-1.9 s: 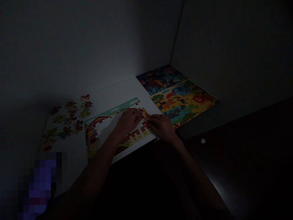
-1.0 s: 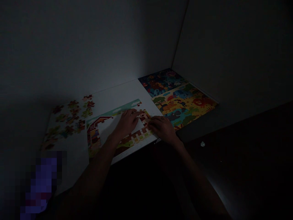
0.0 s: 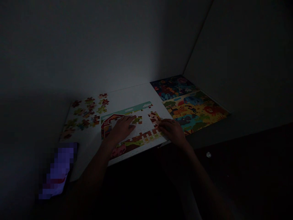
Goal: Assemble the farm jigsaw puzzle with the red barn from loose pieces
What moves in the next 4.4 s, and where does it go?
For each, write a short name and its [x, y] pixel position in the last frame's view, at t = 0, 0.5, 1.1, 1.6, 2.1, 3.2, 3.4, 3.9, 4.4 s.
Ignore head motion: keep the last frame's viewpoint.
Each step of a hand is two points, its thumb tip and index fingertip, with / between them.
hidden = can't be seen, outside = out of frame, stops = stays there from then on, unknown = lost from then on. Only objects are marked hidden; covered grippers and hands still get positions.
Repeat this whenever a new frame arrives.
green and brown jigsaw piece: [138, 120] [138, 120] [141, 116] [147, 111] [148, 110] [151, 109] stops
left hand: [133, 125]/[136, 117] [134, 123]/[134, 118] [139, 120]/[137, 116] [149, 112]/[146, 109] [149, 112]/[145, 108] [150, 111]/[151, 109] stops
right hand: [160, 127]/[159, 126] [160, 127]/[159, 127] [160, 127]/[158, 126] [160, 127]/[158, 126] [160, 127]/[158, 126] [160, 127]/[158, 126] [160, 127]/[158, 126] [159, 114]/[155, 113] [154, 113]/[151, 112]

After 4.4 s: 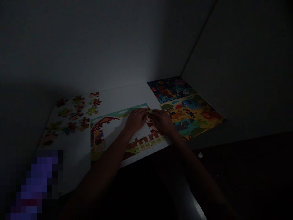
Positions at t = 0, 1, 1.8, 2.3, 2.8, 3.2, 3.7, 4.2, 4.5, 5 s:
left hand: [146, 115]/[148, 113] [106, 139]/[110, 130] [97, 149]/[100, 137] [97, 150]/[96, 137] [98, 150]/[98, 139] stops
right hand: [151, 117]/[148, 115] [151, 117]/[149, 115] [141, 119]/[143, 110] [142, 119]/[144, 109] [145, 118]/[145, 110] [133, 115]/[134, 110] [111, 108]/[110, 106] [104, 102]/[106, 101] [95, 104]/[102, 100] [95, 105]/[102, 102]

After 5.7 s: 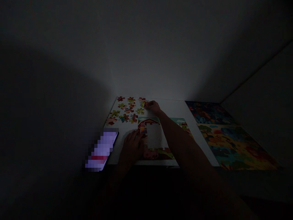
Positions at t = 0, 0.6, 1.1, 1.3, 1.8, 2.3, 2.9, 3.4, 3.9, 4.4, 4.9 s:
red and green barn-window jigsaw piece: [147, 106] [151, 107] [158, 115] [159, 116] [163, 116] [166, 115] [166, 116] [162, 112] [152, 109] stops

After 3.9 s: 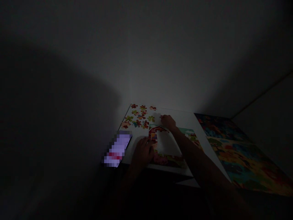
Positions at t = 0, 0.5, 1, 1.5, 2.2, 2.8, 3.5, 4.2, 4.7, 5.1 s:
red, blue and orange barn jigsaw piece: [142, 114] [142, 114] [142, 114] [143, 116] [144, 116] [146, 116] [161, 126] [166, 132] [164, 132] [162, 132]
left hand: [150, 147]/[155, 143] [152, 146]/[155, 142] [152, 147]/[154, 142] [152, 146]/[154, 142] [152, 146]/[155, 141] [151, 146]/[155, 142] [151, 146]/[154, 142] [150, 146]/[154, 141] [154, 138]/[156, 134] [155, 139]/[157, 134]
right hand: [160, 119]/[160, 119] [144, 118]/[143, 115] [143, 118]/[144, 116] [144, 118]/[145, 116] [144, 119]/[145, 116] [146, 118]/[148, 116] [164, 127]/[164, 125] [165, 131]/[165, 131] [164, 132]/[162, 131] [164, 132]/[160, 130]

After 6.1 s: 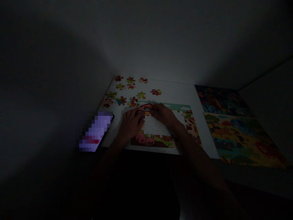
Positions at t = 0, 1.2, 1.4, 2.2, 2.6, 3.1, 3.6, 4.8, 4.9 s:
left hand: [143, 119]/[144, 113] [144, 115]/[146, 109] [142, 115]/[145, 111] [141, 117]/[144, 114] [136, 112]/[138, 115] [137, 114]/[140, 111] [139, 114]/[140, 110] [142, 117]/[145, 113] [142, 117]/[146, 113]
right hand: [152, 113]/[151, 107] [151, 113]/[147, 108] [154, 111]/[150, 109] [153, 112]/[151, 110] [168, 112]/[165, 109] [171, 101]/[168, 99] [156, 95]/[158, 87] [158, 94]/[160, 90] [159, 93]/[161, 91]

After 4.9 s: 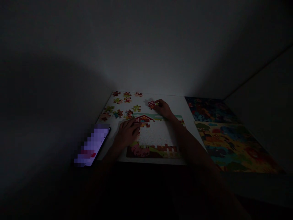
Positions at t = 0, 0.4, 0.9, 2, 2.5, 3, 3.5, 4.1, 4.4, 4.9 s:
red and green barn-window jigsaw piece: [153, 105] [153, 101] [155, 113] [155, 120] [152, 122] [152, 122] [152, 121] [153, 122] stops
left hand: [137, 129]/[141, 125] [137, 129]/[140, 124] [136, 129]/[141, 124] [149, 126]/[150, 122] [148, 127]/[151, 123] [147, 126]/[152, 123] [148, 126]/[151, 125] [147, 126]/[150, 124] [148, 125]/[150, 123] [149, 125]/[152, 121]
right hand: [152, 106]/[154, 103] [155, 100]/[155, 97] [156, 113]/[156, 109] [157, 121]/[155, 118] [155, 123]/[152, 121] [154, 124]/[152, 122] [154, 123]/[152, 123] [160, 119]/[158, 119] [159, 120]/[157, 120] [158, 120]/[156, 120]

